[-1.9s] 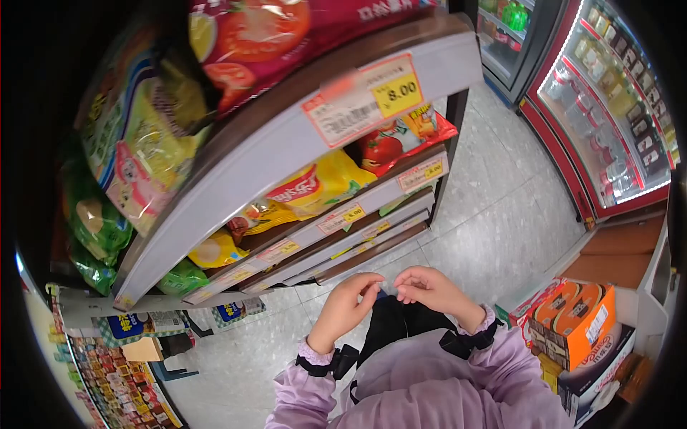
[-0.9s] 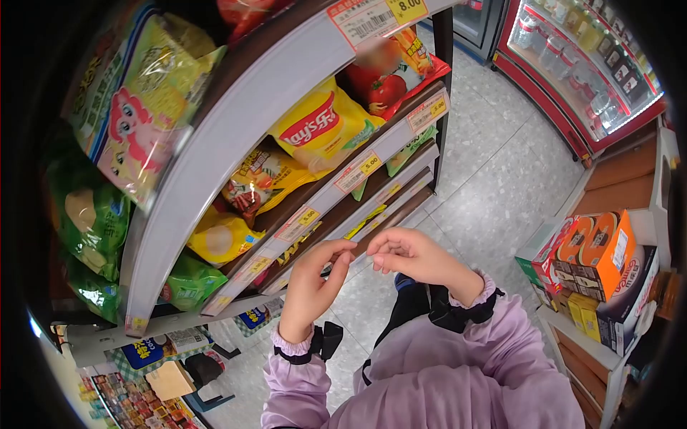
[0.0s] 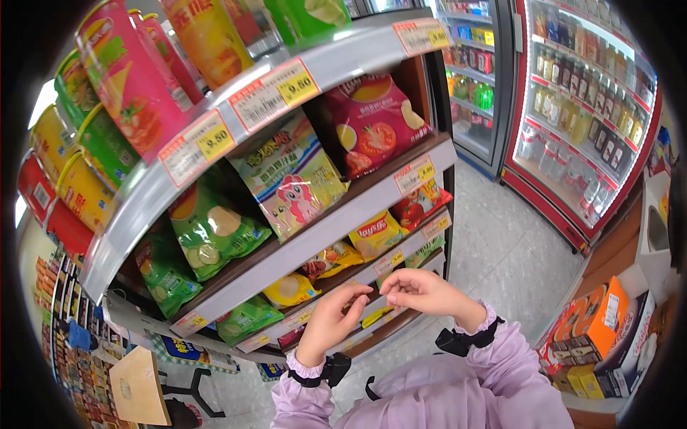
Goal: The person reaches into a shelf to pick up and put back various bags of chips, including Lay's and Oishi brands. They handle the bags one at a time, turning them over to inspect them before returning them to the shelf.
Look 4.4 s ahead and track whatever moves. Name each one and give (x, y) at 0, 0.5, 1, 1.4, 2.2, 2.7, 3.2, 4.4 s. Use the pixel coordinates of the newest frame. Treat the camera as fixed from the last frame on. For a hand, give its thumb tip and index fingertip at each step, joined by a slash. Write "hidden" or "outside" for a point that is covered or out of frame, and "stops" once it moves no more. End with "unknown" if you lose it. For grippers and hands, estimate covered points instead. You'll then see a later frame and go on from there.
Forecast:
pink Lay's tomato chip bag: (374, 120) (374, 120) (376, 112) (382, 108) (442, 153) (443, 228) (452, 264) (441, 312)
left hand: (366, 300)/(368, 291) (383, 227)/(369, 192) (381, 127)/(330, 101) (389, 126)/(341, 98) (439, 191)/(384, 161) (450, 278)/(418, 246) (446, 302)/(424, 277) (428, 334)/(425, 320)
right hand: (390, 300)/(383, 294) (411, 201)/(403, 186) (386, 127)/(401, 93) (391, 120)/(398, 88) (472, 193)/(473, 140) (469, 281)/(479, 222) (467, 298)/(470, 260) (449, 328)/(450, 316)

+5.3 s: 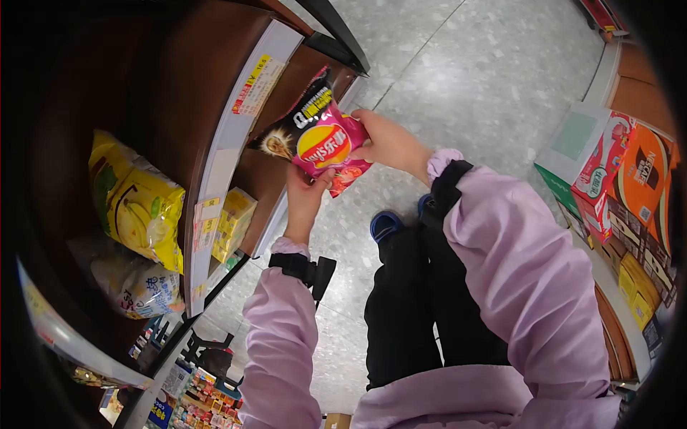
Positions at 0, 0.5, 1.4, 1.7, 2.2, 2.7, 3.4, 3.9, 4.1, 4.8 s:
pink Lay's tomato chip bag: (317, 137) (289, 102) (306, 101) stops
left hand: (333, 170)/(310, 151) (293, 115)/(269, 105) (302, 150)/(262, 141) (297, 229)/(250, 195) outside/(126, 409) unknown
right hand: (354, 154)/(351, 121) (305, 95)/(297, 71) (334, 119)/(322, 81) (333, 207)/(324, 139) unknown

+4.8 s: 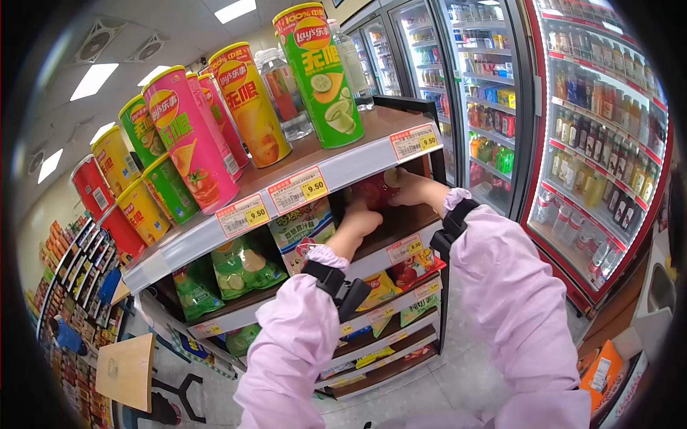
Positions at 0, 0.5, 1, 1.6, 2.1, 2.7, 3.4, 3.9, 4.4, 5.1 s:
pink Lay's tomato chip bag: (376, 189) (388, 190) (387, 191) (398, 204) (417, 239) (426, 314) (414, 360) (404, 379) (396, 385) (384, 366)
left hand: (379, 220)/(364, 186) (373, 189)/(348, 177) (374, 189)/(364, 188) (389, 218)/(373, 217) (405, 286)/(380, 252) (409, 353)/(391, 318) (400, 377)/(392, 365) (403, 391)/(398, 378) (398, 394)/(395, 386) (387, 371)/(379, 364)
right hand: (387, 203)/(392, 174) (382, 186)/(403, 179) (383, 188)/(393, 182) (414, 213)/(426, 200) (448, 284)/(455, 245) (441, 350)/(456, 314) (426, 373)/(431, 356) (419, 387)/(422, 377) (414, 388)/(414, 381) (399, 368)/(400, 363)

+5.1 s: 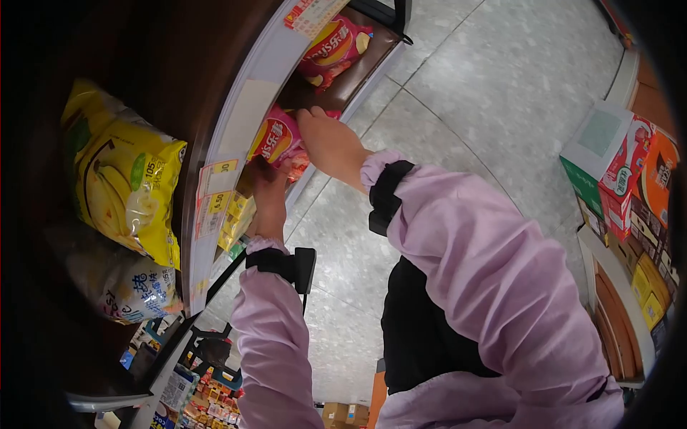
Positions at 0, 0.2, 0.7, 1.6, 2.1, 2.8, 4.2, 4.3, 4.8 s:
pink Lay's tomato chip bag: (279, 142) (279, 125) (297, 128) stops
left hand: (289, 161)/(263, 150) (282, 142)/(262, 134) (285, 164)/(255, 159) (356, 397)/(337, 350) outside unknown
right hand: (313, 140)/(306, 120) (302, 135)/(288, 102) (324, 167)/(312, 118) (409, 403)/(411, 382) outside unknown

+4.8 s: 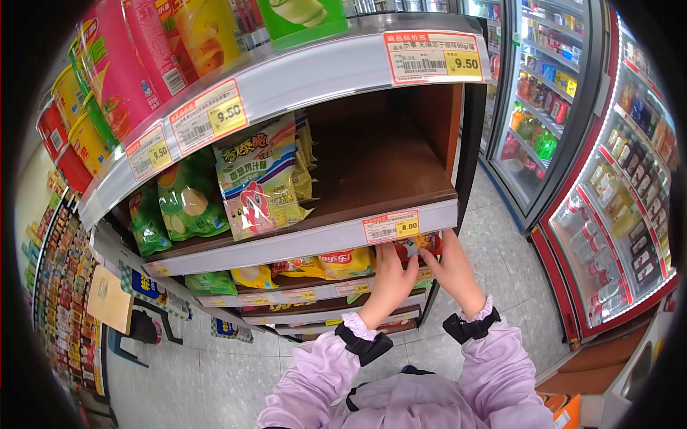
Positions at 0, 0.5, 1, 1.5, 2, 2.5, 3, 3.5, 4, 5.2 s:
red tomato potato-stick snack bag: (416, 248) (415, 246) (420, 243) (416, 246) (425, 248) (417, 273) (445, 293) (425, 238) (373, 165) (367, 127)
left hand: (416, 258)/(395, 232) (411, 250)/(396, 231) (413, 248)/(402, 236) (414, 247)/(404, 234) (418, 255)/(402, 232) (416, 305)/(385, 264) (426, 340)/(414, 296) (410, 314)/(378, 234) (365, 200)/(325, 140) (373, 123)/(368, 107)
right hand: (426, 252)/(436, 225) (421, 250)/(431, 223) (426, 245)/(438, 210) (430, 232)/(432, 220) (435, 242)/(440, 230) (438, 302)/(444, 267) (458, 339)/(475, 286) (470, 308)/(480, 244) (423, 182)/(422, 149) (366, 107)/(357, 95)

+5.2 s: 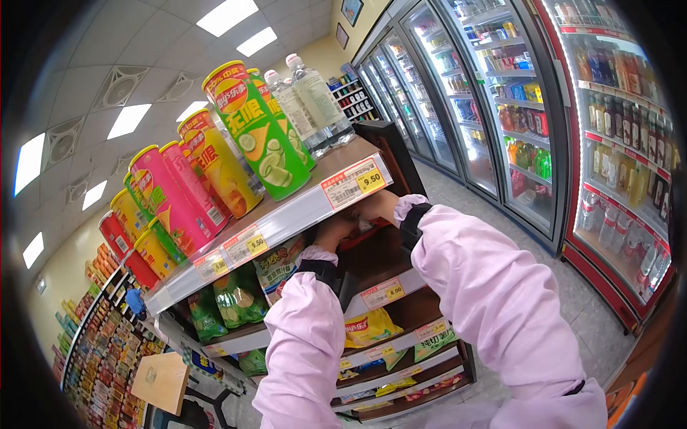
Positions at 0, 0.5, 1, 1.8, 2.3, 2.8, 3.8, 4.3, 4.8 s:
red tomato potato-stick snack bag: (363, 223) (360, 217) stops
left hand: (361, 221)/(357, 208) (357, 206)/(356, 196) (363, 227)/(359, 208) (388, 323)/(393, 311) (411, 326)/(411, 305) (410, 321)/(405, 299) (410, 331)/(397, 302) (400, 340)/(389, 308) (394, 347)/(379, 318)
right hand: (353, 210)/(345, 202) (356, 227)/(347, 210) (356, 223)/(349, 208) (425, 310)/(416, 296) (423, 306)/(420, 291) (410, 285)/(407, 275) (408, 284)/(407, 274) (414, 295)/(418, 281) (421, 320)/(431, 293)

